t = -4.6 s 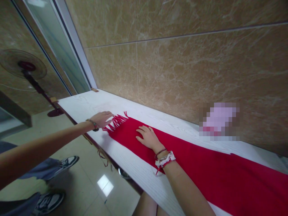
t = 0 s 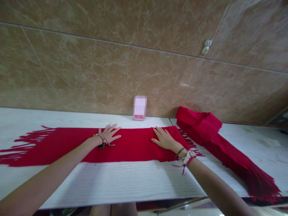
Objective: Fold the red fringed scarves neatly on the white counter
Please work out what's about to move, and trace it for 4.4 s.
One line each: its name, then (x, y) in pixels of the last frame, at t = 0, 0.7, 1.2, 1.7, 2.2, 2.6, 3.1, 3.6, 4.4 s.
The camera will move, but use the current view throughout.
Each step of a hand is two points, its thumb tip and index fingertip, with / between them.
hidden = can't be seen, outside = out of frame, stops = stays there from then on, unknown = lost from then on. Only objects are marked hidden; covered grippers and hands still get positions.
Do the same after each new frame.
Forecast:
red fringed scarf: (115, 145) (100, 147) (101, 143) (103, 143) (100, 145) (105, 142) (102, 145) (110, 147) (110, 148)
left hand: (120, 136)/(121, 128) (149, 129)/(149, 127) (152, 129)/(151, 130) (150, 128)/(150, 129) (149, 129)/(150, 129) (133, 136)/(130, 128) (139, 143)/(138, 135) (160, 160)/(159, 153) (154, 164)/(155, 162)
right hand: (152, 139)/(153, 129) (154, 127)/(153, 128) (155, 127)/(155, 128) (155, 128)/(154, 128) (156, 128)/(153, 128) (155, 139)/(153, 131) (166, 149)/(161, 143) (176, 159)/(175, 158) (179, 160)/(174, 161)

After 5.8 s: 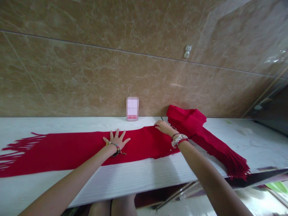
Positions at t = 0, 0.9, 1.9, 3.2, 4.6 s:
red fringed scarf: (99, 146) (98, 146) (108, 148) (111, 143) (115, 136)
left hand: (129, 138)/(124, 131) (128, 138)/(123, 131) (97, 138)/(91, 131) (108, 137)/(111, 132) (120, 114)/(121, 112)
right hand: (156, 127)/(153, 127) (156, 125)/(155, 127) (140, 140)/(141, 132) (108, 161)/(103, 162) (123, 147)/(118, 147)

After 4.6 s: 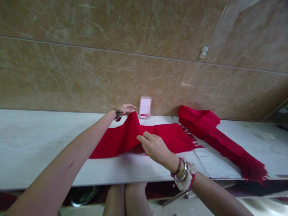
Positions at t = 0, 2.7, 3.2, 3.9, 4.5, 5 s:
red fringed scarf: (133, 131) (144, 135) (135, 135) (138, 132) (140, 134) (142, 126)
left hand: (137, 112)/(136, 110) (138, 135)/(138, 126) (122, 133)/(121, 125) (120, 130)/(121, 125) (120, 126)/(119, 127) (125, 114)/(122, 117)

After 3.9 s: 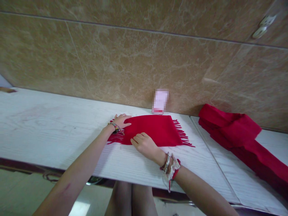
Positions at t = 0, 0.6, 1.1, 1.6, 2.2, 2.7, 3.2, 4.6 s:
red fringed scarf: (148, 128) (150, 131) (154, 123) (156, 131) stops
left hand: (130, 124)/(131, 118) (131, 119)/(130, 119) (136, 107)/(134, 110) (154, 109)/(153, 113) (143, 116)/(147, 113) (145, 121)/(149, 117) (148, 124)/(148, 119) (151, 130)/(152, 121)
right hand: (134, 143)/(133, 144) (123, 141)/(123, 141) (141, 129)/(138, 129) (172, 139)/(167, 131) (153, 115)/(152, 115) (151, 126)/(145, 117) (181, 123)/(176, 126) (167, 121)/(162, 121)

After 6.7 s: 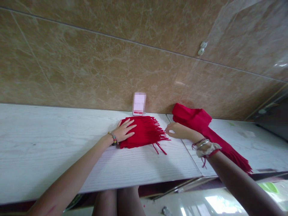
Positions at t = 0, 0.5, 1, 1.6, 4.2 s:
red fringed scarf: (141, 131) (138, 131) (138, 130) (129, 132) (119, 135)
left hand: (134, 134)/(137, 126) (131, 143)/(135, 130) (133, 145)/(138, 131) (103, 143)/(117, 130) (45, 135)/(55, 132)

